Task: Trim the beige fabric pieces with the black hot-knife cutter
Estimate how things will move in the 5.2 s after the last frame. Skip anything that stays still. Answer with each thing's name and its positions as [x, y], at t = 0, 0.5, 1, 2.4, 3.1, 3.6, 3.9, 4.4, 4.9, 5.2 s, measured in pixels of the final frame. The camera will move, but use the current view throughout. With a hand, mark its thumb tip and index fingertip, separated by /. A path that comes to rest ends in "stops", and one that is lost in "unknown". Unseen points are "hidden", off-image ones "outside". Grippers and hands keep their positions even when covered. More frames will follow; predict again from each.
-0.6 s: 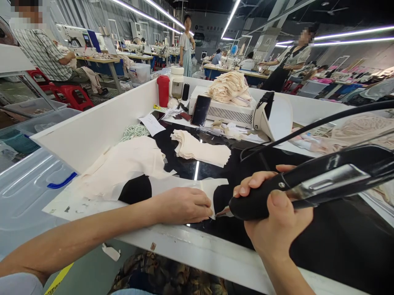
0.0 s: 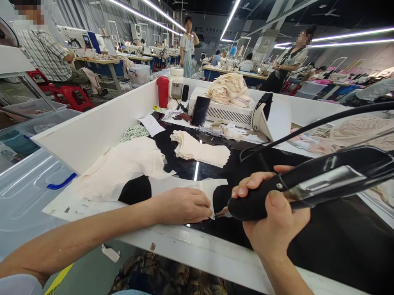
black hot-knife cutter: [309, 183] [296, 186] [303, 194] [337, 184] [340, 177] [335, 175] [338, 183] [321, 176] [314, 180] [324, 177]
beige fabric piece: [182, 189] [184, 189] [183, 196] [174, 203] stops
left hand: [210, 217]/[209, 216] [211, 218]/[212, 214] [205, 234]/[204, 226] [227, 210]/[218, 212] [223, 207]/[213, 214] [224, 207]/[214, 213] [225, 207]/[216, 213] [227, 211]/[214, 213] [223, 212]/[213, 212] [218, 212]/[212, 214]
right hand: [265, 183]/[275, 172] [253, 183]/[266, 176] [262, 196]/[268, 182] [288, 182]/[300, 172] [296, 171]/[309, 166] [290, 172]/[304, 166] [290, 179]/[303, 171] [283, 171]/[298, 167] [277, 172]/[293, 167] [280, 171]/[297, 166]

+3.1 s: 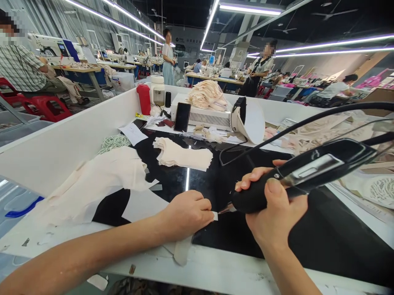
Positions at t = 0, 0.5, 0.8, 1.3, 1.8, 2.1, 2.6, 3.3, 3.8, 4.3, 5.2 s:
black hot-knife cutter: [298, 174] [294, 172] [297, 180] [285, 174] [281, 178] [287, 175] [286, 172] [270, 170] [279, 171] [280, 180] [300, 188]
left hand: [210, 212]/[201, 220] [210, 212]/[202, 220] [211, 212]/[203, 220] [214, 215]/[203, 219] [211, 217]/[201, 218] [204, 218]/[200, 220] [201, 217]/[195, 223] [203, 216]/[199, 222] [202, 217]/[198, 224] [203, 217]/[198, 224] [189, 220]/[198, 228]
right hand: [263, 172]/[275, 166] [259, 173]/[271, 166] [258, 180]/[270, 171] [254, 172]/[268, 166] [249, 173]/[264, 167] [251, 173]/[267, 166] [254, 173]/[269, 165] [238, 170]/[254, 163] [247, 171]/[260, 164] [242, 181]/[255, 171] [255, 185]/[270, 176]

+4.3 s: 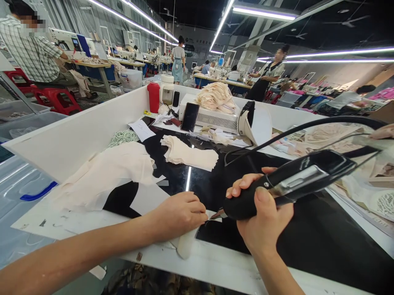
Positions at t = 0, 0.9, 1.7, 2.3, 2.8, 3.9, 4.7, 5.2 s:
black hot-knife cutter: [288, 182] [307, 191] [301, 201] [316, 209] [321, 214] [324, 207] [301, 197] [284, 185]
beige fabric piece: [165, 206] [167, 206] [179, 201] [181, 199] [179, 200] stops
left hand: [206, 215]/[201, 222] [192, 217]/[200, 225] [187, 209]/[198, 214] [191, 208]/[196, 216] [187, 213]/[198, 219] [196, 249]/[207, 223] [194, 249]/[207, 226] [195, 249]/[207, 226]
right hand: [251, 181]/[262, 173] [263, 186]/[278, 178] [260, 193]/[278, 188] [263, 197]/[283, 193] [264, 203]/[284, 198] [270, 199]/[286, 189] [257, 190]/[274, 183] [247, 180]/[261, 176]

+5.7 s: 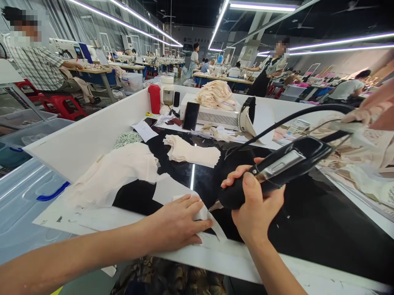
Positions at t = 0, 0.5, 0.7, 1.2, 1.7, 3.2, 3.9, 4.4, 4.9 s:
black hot-knife cutter: [276, 170] [283, 178] [280, 175] [270, 168] [263, 164] [308, 183] [307, 183] [308, 184] [306, 186]
beige fabric piece: [182, 198] [181, 197] [181, 197] [180, 197] [180, 196] [198, 203] stops
left hand: [201, 244]/[212, 223] [198, 240]/[207, 222] [198, 242]/[207, 224] [199, 242]/[207, 224] [199, 243]/[207, 224] [204, 223]/[209, 230] [204, 219]/[210, 222] [209, 218]/[213, 218] [204, 220]/[213, 218]
right hand: [242, 169]/[257, 164] [240, 176]/[260, 170] [241, 174]/[258, 167] [235, 167]/[253, 160] [232, 164]/[248, 159] [267, 181]/[279, 173] [261, 182]/[276, 173] [260, 182]/[275, 173] [262, 185]/[275, 175]

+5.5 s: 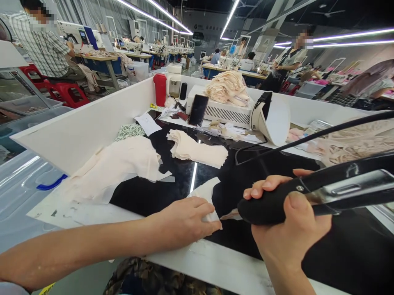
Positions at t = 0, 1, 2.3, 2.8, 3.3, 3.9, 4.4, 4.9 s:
black hot-knife cutter: [320, 193] [291, 185] [312, 198] [309, 199] [297, 190] [312, 177] [306, 175] [331, 189]
beige fabric piece: [202, 202] [203, 203] [203, 212] [202, 216] [203, 218] [200, 219] [199, 219] [194, 239]
left hand: [209, 225]/[219, 225] [215, 234]/[223, 228] [217, 247]/[214, 230] [210, 235]/[210, 223] [210, 235]/[213, 223] [205, 235]/[211, 221] [205, 237]/[211, 222] [202, 218]/[211, 220]
right hand: [279, 183]/[294, 174] [267, 176]/[288, 168] [274, 189]/[289, 179] [272, 192]/[289, 180] [272, 184]/[287, 172] [261, 173]/[278, 167] [257, 172]/[273, 165] [271, 188]/[280, 177]

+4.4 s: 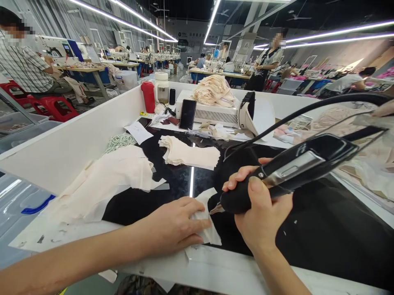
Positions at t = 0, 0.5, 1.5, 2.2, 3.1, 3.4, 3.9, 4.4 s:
black hot-knife cutter: [287, 173] [308, 185] [310, 187] [290, 175] [277, 164] [265, 166] [289, 166] [339, 160]
beige fabric piece: [198, 225] [195, 246] [198, 239] [199, 238] [202, 238] [202, 237] [202, 227] [205, 227]
left hand: [206, 243]/[210, 226] [200, 223]/[210, 224] [198, 240]/[205, 225] [200, 241]/[208, 225] [203, 242]/[210, 225] [202, 241]/[210, 225] [199, 204]/[201, 207] [193, 204]/[198, 214]
right hand: [246, 172]/[260, 164] [259, 188]/[267, 175] [257, 188]/[267, 175] [248, 175]/[260, 166] [242, 164]/[257, 158] [236, 164]/[250, 158] [267, 165]/[271, 158] [272, 208]/[259, 200]

